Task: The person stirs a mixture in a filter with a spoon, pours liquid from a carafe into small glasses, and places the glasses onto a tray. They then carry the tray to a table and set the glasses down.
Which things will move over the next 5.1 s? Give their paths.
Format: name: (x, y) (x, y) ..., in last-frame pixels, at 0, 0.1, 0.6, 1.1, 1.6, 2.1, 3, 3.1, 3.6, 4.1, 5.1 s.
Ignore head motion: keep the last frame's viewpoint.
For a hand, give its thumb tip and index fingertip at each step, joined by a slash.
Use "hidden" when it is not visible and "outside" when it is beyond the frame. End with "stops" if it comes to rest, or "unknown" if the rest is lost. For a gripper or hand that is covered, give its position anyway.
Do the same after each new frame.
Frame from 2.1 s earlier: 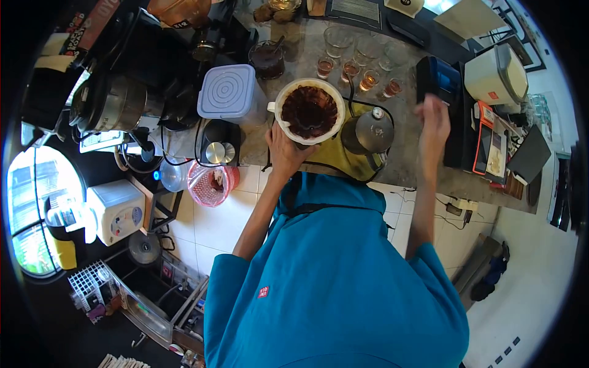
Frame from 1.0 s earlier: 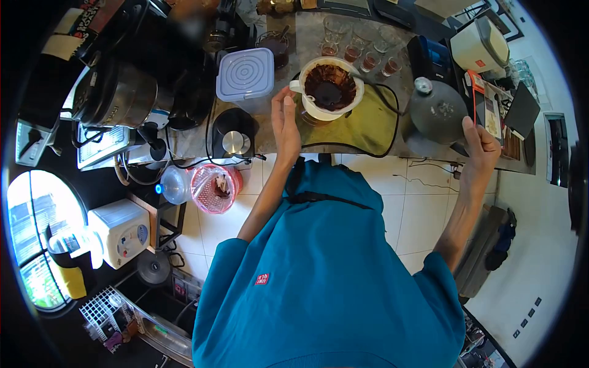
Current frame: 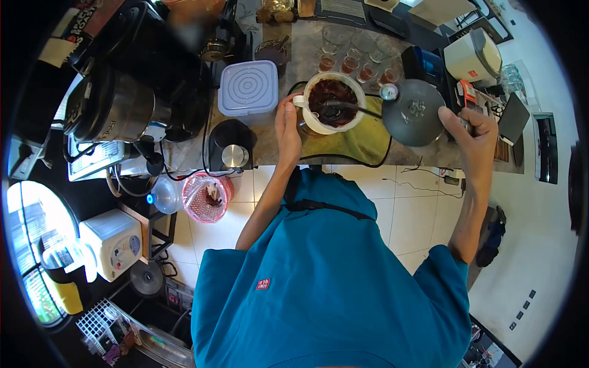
dark gooseneck kettle: (414, 113) (420, 123) (420, 95) (414, 116) (430, 103) (399, 81) (432, 92) (422, 84) (412, 96) (438, 109) (425, 93)
right hand: (442, 111)/(458, 137) (446, 121)/(464, 148) (444, 94)/(461, 122) (440, 115)/(465, 143) (456, 105)/(476, 133) (429, 80)/(450, 105) (454, 95)/(470, 122) (446, 85)/(462, 111) (433, 102)/(453, 122) (457, 117)/(473, 138) (448, 99)/(468, 123)

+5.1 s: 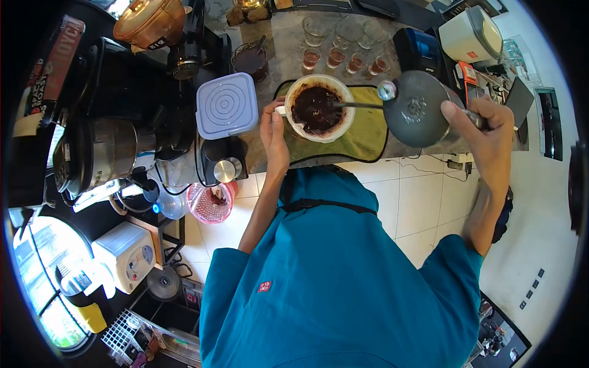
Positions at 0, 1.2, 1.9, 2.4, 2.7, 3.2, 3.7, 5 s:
dark gooseneck kettle: (417, 109) (406, 100) (405, 98) (425, 105) (411, 103) (397, 107) (379, 106) (377, 110)
white coffee dripper on glass carafe: (318, 108) (318, 108) (318, 108) (318, 108) (317, 107) (303, 108) (304, 108) (331, 113)
left hand: (275, 113)/(282, 102) (276, 115)/(287, 101) (280, 115)/(289, 102) (275, 125)/(283, 107) (304, 140)/(280, 113) (320, 138)/(311, 122) (326, 132)/(312, 121) (463, 222)/(466, 212)
right hand: (446, 106)/(469, 132) (432, 95)/(457, 116) (435, 91)/(465, 113) (463, 90)/(454, 101) (452, 95)/(442, 100) (425, 106)/(419, 116) (403, 108)/(398, 123) (461, 235)/(460, 235)

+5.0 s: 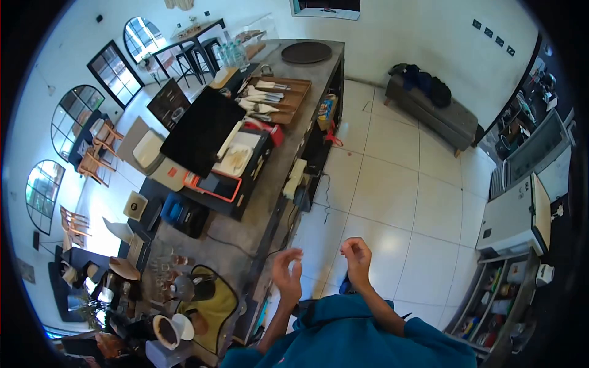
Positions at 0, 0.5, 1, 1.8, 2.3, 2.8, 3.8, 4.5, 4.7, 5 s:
round dark brown serving tray: (306, 52) (306, 52) (306, 52) (305, 56) (311, 58) (345, 77) (341, 272) (281, 347) (280, 348) (274, 344)
shot glass of amber coffee: (181, 260) (181, 260) (181, 260) (181, 260) (181, 260) (181, 260) (181, 260) (178, 258) (171, 256) (151, 289)
left hand: (299, 261)/(294, 250) (383, 132)/(380, 128) (348, 60)/(346, 59) (290, 55)/(281, 54) (293, 60)/(287, 62) (327, 73)/(321, 73) (364, 331)/(357, 330) outside outside outside
right hand: (342, 245)/(343, 245) (390, 137)/(389, 140) (360, 60)/(360, 63) (305, 44)/(306, 42) (304, 45)/(308, 45) (323, 59)/(322, 63) (292, 236)/(278, 248) (183, 264)/(170, 253) (176, 262)/(167, 253) (158, 295)/(146, 285)

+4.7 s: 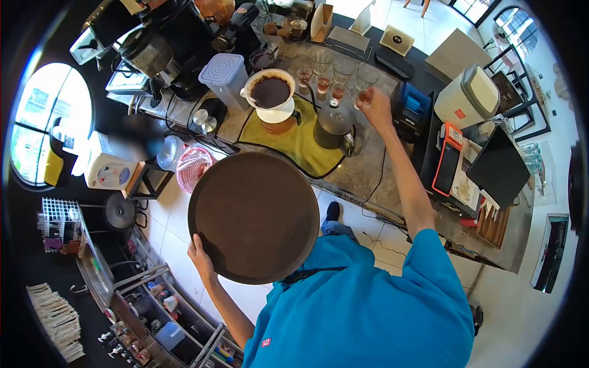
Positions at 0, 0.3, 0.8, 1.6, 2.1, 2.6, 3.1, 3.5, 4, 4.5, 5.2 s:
round dark brown serving tray: (254, 218) (255, 211) (249, 204) (249, 205) (257, 205) (267, 205) (257, 210) (262, 203) (256, 207) stops
shot glass of amber coffee: (364, 98) (347, 89) (231, 177) (235, 181) (234, 178) (254, 176) (255, 177) (254, 174) (244, 183) (241, 187) (251, 178)
shot glass of amber coffee: (338, 93) (338, 93) (338, 93) (338, 93) (334, 89) (301, 120) (239, 227) (237, 222) (237, 231) (239, 236) (243, 224)
shot glass of amber coffee: (323, 85) (323, 85) (323, 85) (323, 85) (323, 85) (323, 85) (323, 85) (323, 85) (323, 85) (329, 79) (273, 204)
left hand: (194, 234)/(203, 233) (200, 215)/(209, 215) (202, 204)/(212, 206) (198, 216)/(208, 219) (198, 209)/(202, 209) (209, 206)/(212, 205) (207, 205)/(216, 205) (210, 205)/(217, 204) (205, 218)/(213, 216) (207, 223)/(214, 223) (213, 208)/(220, 212)
right hand: (358, 103)/(367, 92) (343, 101)/(353, 81) (248, 184)/(243, 169) (334, 88)/(346, 81) (340, 86)/(351, 80) (290, 131)/(305, 111) (243, 235)/(241, 220) (241, 232)/(235, 211) (320, 75)/(322, 65) (328, 79)/(332, 68) (278, 212)/(272, 198)

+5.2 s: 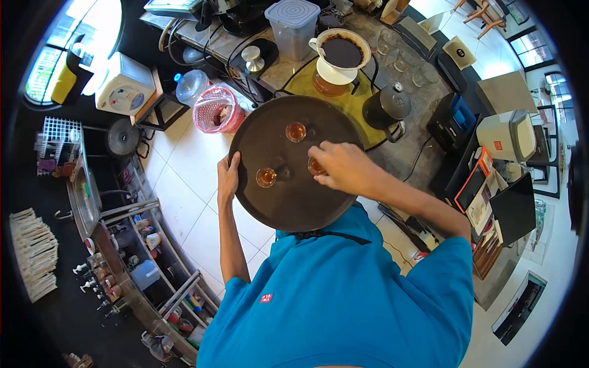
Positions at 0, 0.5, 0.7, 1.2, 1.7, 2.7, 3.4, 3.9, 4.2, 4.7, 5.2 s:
round dark brown serving tray: (296, 163) (291, 163) (289, 164) (288, 167) (296, 168) (326, 222) (340, 250) (349, 284) (371, 312) (403, 342) (448, 355)
shot glass of amber coffee: (295, 132) (288, 134) (284, 136) (282, 140) (295, 140) (332, 196) (358, 233) (370, 283) (386, 314) (411, 345) (452, 358)
shot glass of amber coffee: (266, 177) (260, 179) (257, 181) (257, 185) (263, 181) (290, 222) (312, 238) (340, 267) (374, 297) (409, 332) (456, 346)
shot glass of amber coffee: (317, 166) (302, 174) (298, 177) (297, 179) (303, 181) (323, 235) (334, 263) (340, 295) (362, 319) (396, 347) (443, 359)
shot glass of amber coffee: hidden hidden hidden (370, 48) (402, 38) (365, 247) (360, 260) (358, 302) (371, 328) (400, 354) (444, 365)
left hand: (239, 152)/(244, 158) (234, 152)/(238, 161) (230, 154)/(236, 161) (230, 157)/(235, 165) (240, 151)/(245, 158) (288, 195)/(286, 189) (318, 199)/(316, 193) (348, 243)/(355, 241) (394, 284)/(395, 280) (425, 323)/(425, 320) (468, 340)/(469, 335)
right hand: (320, 175)/(319, 159) (317, 188)/(318, 167) (393, 65)/(390, 61) (364, 51)/(370, 43) (399, 43)/(404, 33) (355, 253)/(364, 239) (385, 275)/(388, 260) (365, 315)/(370, 305) (368, 337)/(372, 330) (393, 362)/(397, 356) outside/(435, 367)

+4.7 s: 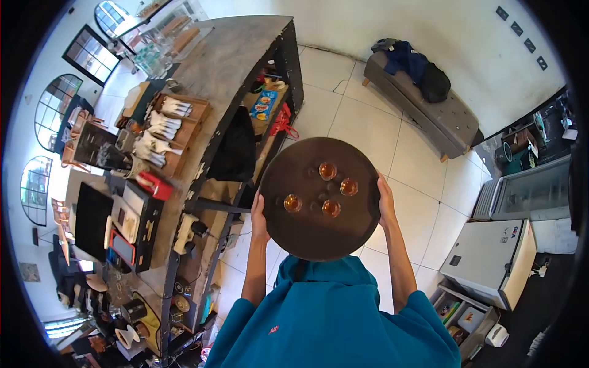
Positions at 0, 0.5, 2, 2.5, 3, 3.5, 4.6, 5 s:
round dark brown serving tray: (320, 199) (337, 55) outside outside (171, 8) (147, 13) (121, 37) (123, 31)
shot glass of amber coffee: (328, 170) (347, 37) outside outside (165, 9) (142, 13) (121, 33) (124, 26)
shot glass of amber coffee: (293, 203) (314, 54) outside outside (166, 12) (141, 18) (116, 41) (119, 34)
shot glass of amber coffee: (330, 208) (351, 59) outside outside (174, 5) (149, 11) (122, 35) (125, 29)
shot glass of amber coffee: (349, 187) (366, 46) outside outside (172, 4) (149, 9) (125, 31) (127, 25)
left hand: (261, 194)/(268, 184) (283, 46)/(287, 44) outside outside/(203, 3) (161, 15)/(160, 18) (138, 21)/(136, 25) (112, 46)/(113, 46) (115, 36)/(115, 36)
right hand: (381, 177)/(372, 170) (393, 50)/(387, 51) outside outside outside/(175, 2) (153, 5)/(153, 6) (128, 27)/(130, 26) (130, 23)/(133, 21)

